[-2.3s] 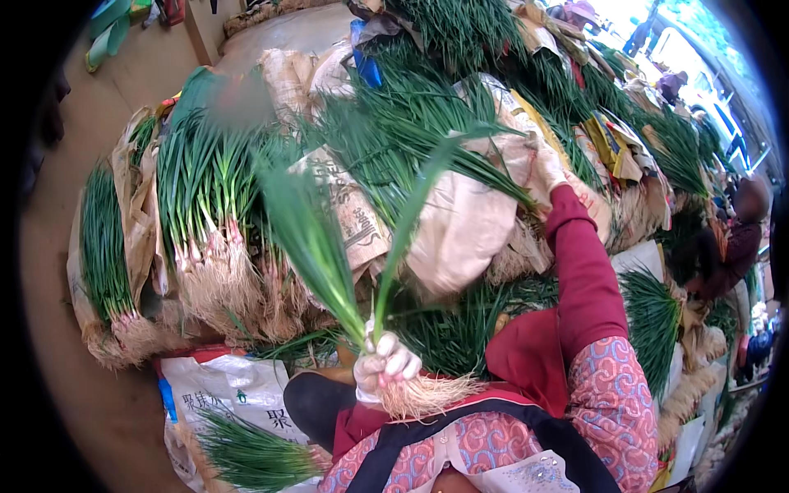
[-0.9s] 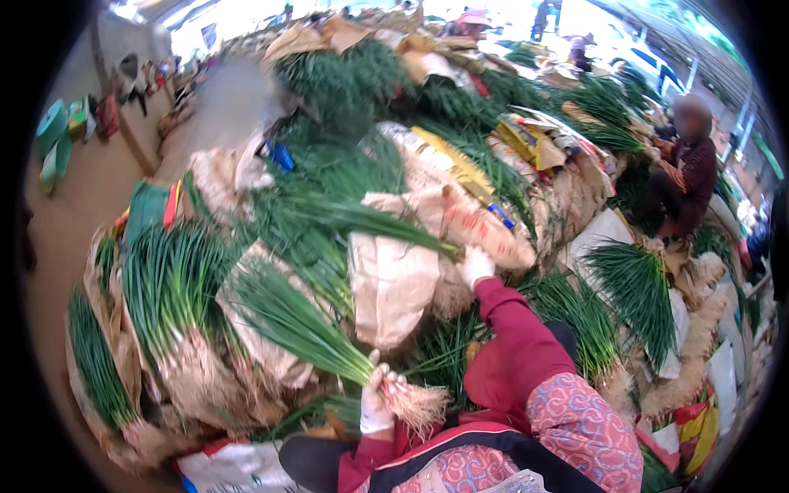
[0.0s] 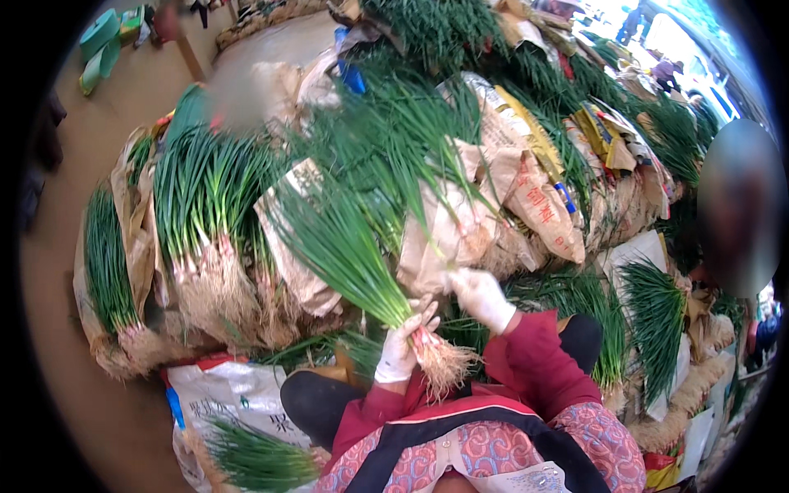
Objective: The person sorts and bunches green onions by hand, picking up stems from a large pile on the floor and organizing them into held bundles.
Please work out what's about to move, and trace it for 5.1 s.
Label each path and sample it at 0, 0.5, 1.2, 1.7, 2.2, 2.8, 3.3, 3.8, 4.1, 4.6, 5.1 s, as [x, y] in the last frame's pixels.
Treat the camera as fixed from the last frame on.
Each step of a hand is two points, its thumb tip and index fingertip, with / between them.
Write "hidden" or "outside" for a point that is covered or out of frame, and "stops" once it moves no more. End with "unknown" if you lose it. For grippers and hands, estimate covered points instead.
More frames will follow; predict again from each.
bunch of green onions: [364, 277] [353, 288] [371, 284] [369, 281] [371, 283] [375, 273] [382, 275] [376, 282] [371, 285] [376, 286] [381, 272]
left hand: [416, 317]/[416, 301] [403, 322]/[401, 307] [424, 322]/[425, 308] [421, 326]/[421, 313] [421, 327]/[425, 317] [417, 320]/[424, 301] [428, 321]/[434, 305] [424, 325]/[425, 316] [412, 331]/[413, 321] [414, 334]/[419, 324] [421, 322]/[436, 299]
right hand: [449, 280]/[445, 275] [464, 342]/[474, 337] [439, 313]/[444, 315] [415, 298]/[412, 305] [425, 287]/[419, 302] [476, 210]/[479, 205] [454, 307]/[442, 312] [421, 297]/[431, 300] [435, 336]/[448, 333] [418, 310]/[413, 320] [496, 217]/[502, 213]

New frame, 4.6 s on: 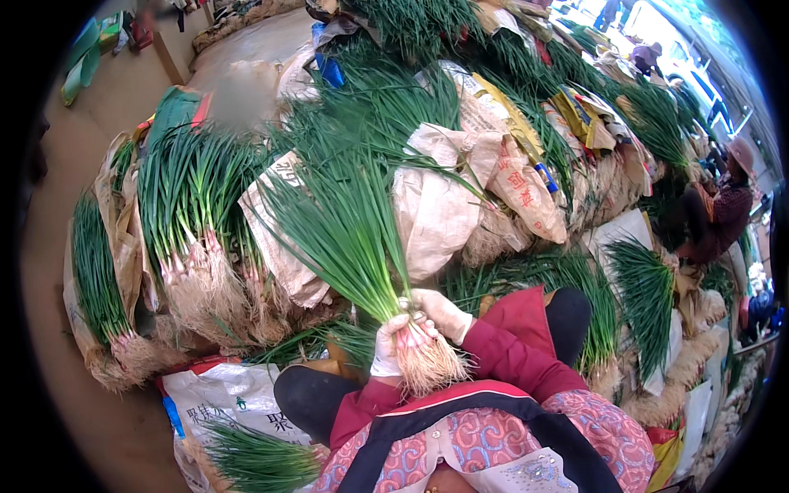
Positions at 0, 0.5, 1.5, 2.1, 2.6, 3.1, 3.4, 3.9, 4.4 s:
bunch of green onions: [362, 274] [367, 260] [366, 272] [327, 276] [337, 269] [338, 268] [338, 268] [334, 273] [342, 270]
beige woven sack with red print: [459, 195] [459, 195] [459, 195] [449, 197] [496, 204] [692, 354] [642, 439] [573, 462] hidden
left hand: [405, 319]/[408, 309] [411, 307]/[423, 283] [411, 314]/[414, 307] [376, 317]/[374, 307] [381, 303]/[382, 291] [368, 281]/[381, 265] [369, 281]/[382, 266] [376, 295]/[386, 281] [393, 298]/[394, 277]
right hand: [406, 296]/[402, 307] [478, 200]/[483, 197] [414, 290]/[417, 290] [462, 192]/[495, 180] [570, 184]/[567, 176] [733, 367]/[737, 357] [691, 404]/[693, 400] [551, 441]/[552, 444] [567, 242]/[564, 232]

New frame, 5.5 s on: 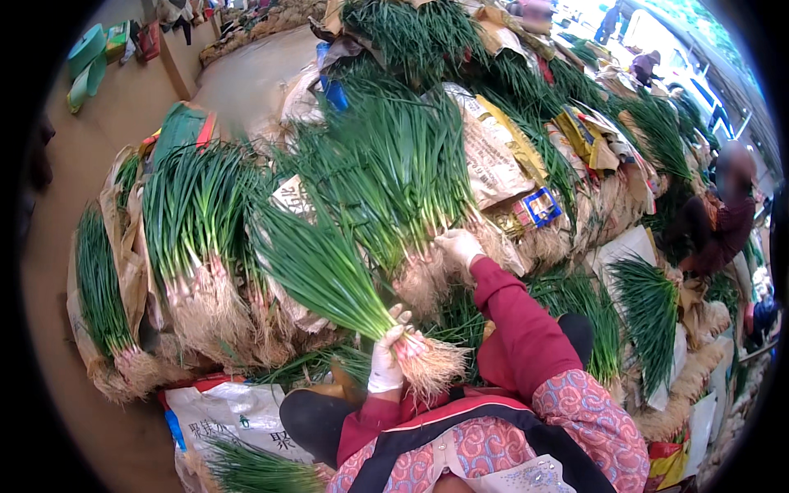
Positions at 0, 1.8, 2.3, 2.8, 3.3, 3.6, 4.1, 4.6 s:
bunch of green onions: [345, 293] [286, 338] [357, 315] [337, 323] [352, 298] [351, 299] [363, 308] [360, 307]
left hand: [399, 329]/[399, 307] [328, 396]/[325, 380] [416, 361]/[419, 354] [371, 368]/[366, 343] [401, 338]/[408, 316] [405, 339]/[408, 323] [411, 346]/[413, 333] [422, 344]/[423, 338]
right hand: [437, 240]/[440, 243] [469, 219]/[478, 206] [396, 328]/[405, 330] [409, 326]/[415, 340] [456, 225]/[463, 226] [441, 272]/[434, 280] [441, 352]/[441, 358] [410, 316]/[417, 318]

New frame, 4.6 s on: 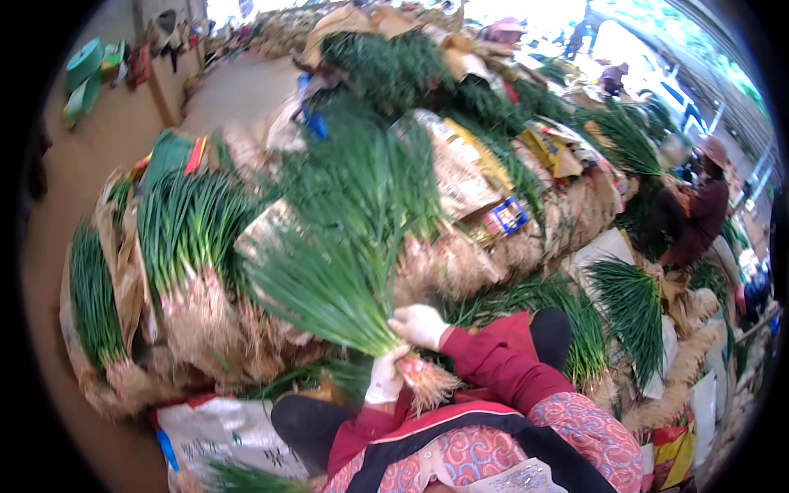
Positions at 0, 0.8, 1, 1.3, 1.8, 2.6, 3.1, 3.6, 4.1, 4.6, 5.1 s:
bunch of green onions: [345, 314] [302, 312] [336, 307] [332, 305] [332, 307] [338, 315] [329, 319] [334, 316] [335, 317] [338, 316] [330, 327]
left hand: [405, 347]/[406, 342] [344, 338]/[340, 324] [380, 337]/[381, 321] [376, 335]/[376, 314] [379, 335]/[383, 317] [385, 344]/[398, 330] [376, 352]/[377, 341] [376, 338]/[387, 318] [384, 339]/[385, 322] [382, 345]/[386, 329] [375, 355]/[379, 339]
right hand: [392, 322]/[399, 324] [431, 338]/[437, 338] [420, 260]/[423, 255] [419, 240]/[421, 243] [447, 261]/[451, 258] [393, 304]/[382, 312] [395, 297]/[394, 300] [405, 273]/[410, 268] [414, 293]/[419, 300] [380, 298]/[366, 307] [375, 311]/[375, 321]

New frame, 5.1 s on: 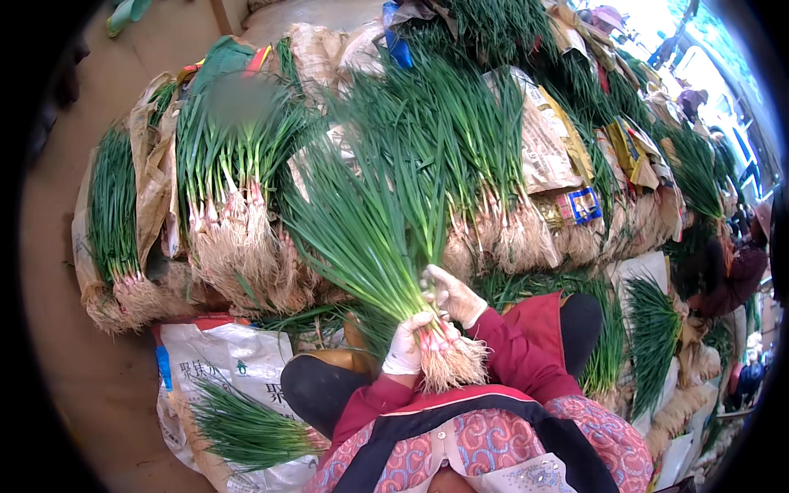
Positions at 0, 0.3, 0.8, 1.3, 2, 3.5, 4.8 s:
bunch of green onions: [382, 274] [382, 272] [389, 270] [391, 263] stops
left hand: [426, 317]/[432, 298] [426, 316]/[431, 296] [423, 315]/[438, 289] [434, 308]/[438, 285] [436, 304]/[439, 285] [438, 299]/[443, 272] [438, 303]/[444, 289]
right hand: [433, 266]/[430, 277] [434, 262]/[422, 269] [455, 336]/[461, 325] [477, 241]/[481, 246] [464, 220]/[469, 226] [489, 199]/[495, 198] [453, 271]/[443, 285]

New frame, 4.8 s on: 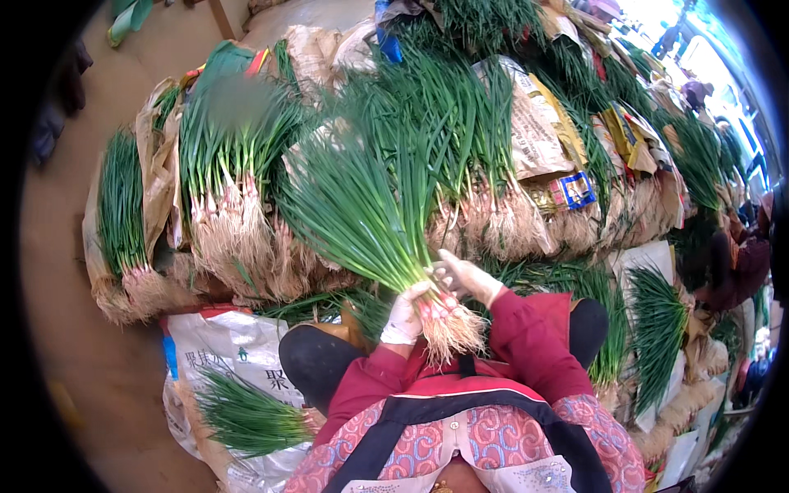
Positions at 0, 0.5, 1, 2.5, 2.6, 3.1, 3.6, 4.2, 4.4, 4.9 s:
bunch of green onions: [382, 246] [383, 246] [385, 245] [381, 229] [377, 235] [385, 237] [386, 242] [380, 239] [365, 234] [379, 234]
left hand: [424, 286]/[431, 273] [420, 294]/[427, 279] [421, 288]/[430, 261] [425, 278]/[432, 257] [421, 280]/[428, 260] [432, 280]/[438, 262] [435, 283]/[444, 270] [428, 282]/[433, 271] [399, 282]/[404, 259] [415, 274]/[434, 255]
right hand: [441, 257]/[434, 272] [439, 268]/[440, 270] [459, 203]/[464, 202] [500, 206]/[507, 202] [490, 204]/[498, 208] [468, 252]/[473, 249] [436, 236]/[445, 240] [484, 224]/[472, 236] [470, 301]/[480, 302] [473, 197]/[478, 200]

